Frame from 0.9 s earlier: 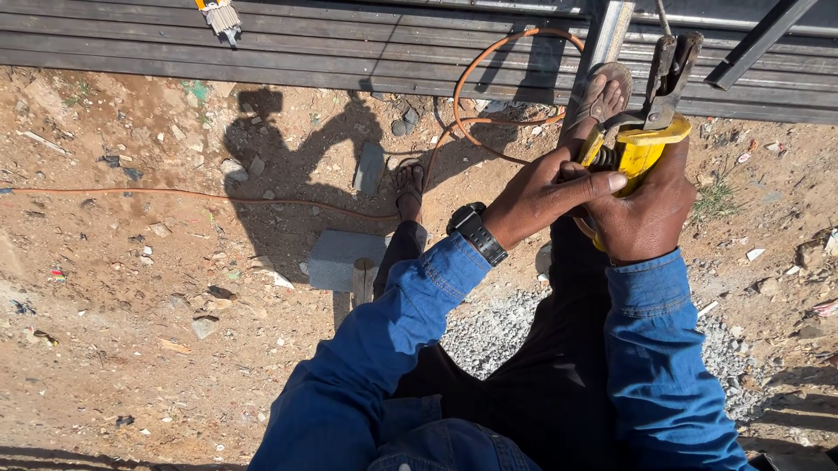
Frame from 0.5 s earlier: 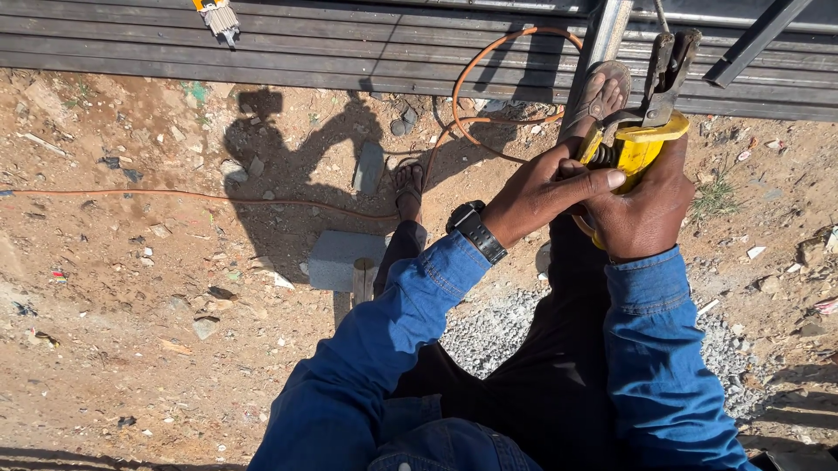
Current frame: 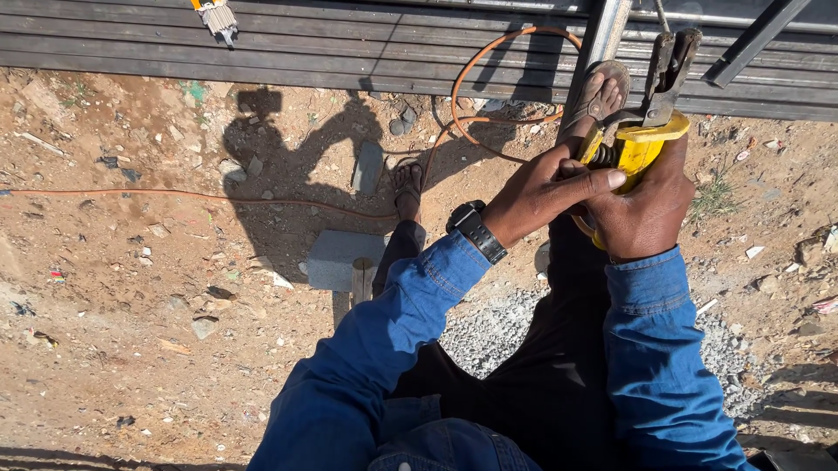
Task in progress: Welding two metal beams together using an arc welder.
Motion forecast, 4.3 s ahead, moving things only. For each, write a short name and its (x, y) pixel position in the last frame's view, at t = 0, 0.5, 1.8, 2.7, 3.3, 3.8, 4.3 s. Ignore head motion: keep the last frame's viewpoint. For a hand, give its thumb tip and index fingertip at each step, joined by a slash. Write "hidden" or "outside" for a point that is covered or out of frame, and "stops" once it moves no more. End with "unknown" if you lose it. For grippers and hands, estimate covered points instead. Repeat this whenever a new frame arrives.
left hand: (610, 182)/(596, 166) (608, 182)/(594, 176) (611, 180)/(599, 164) (613, 180)/(602, 167) (622, 176)/(606, 153) (616, 179)/(600, 169) (619, 172)/(605, 154)

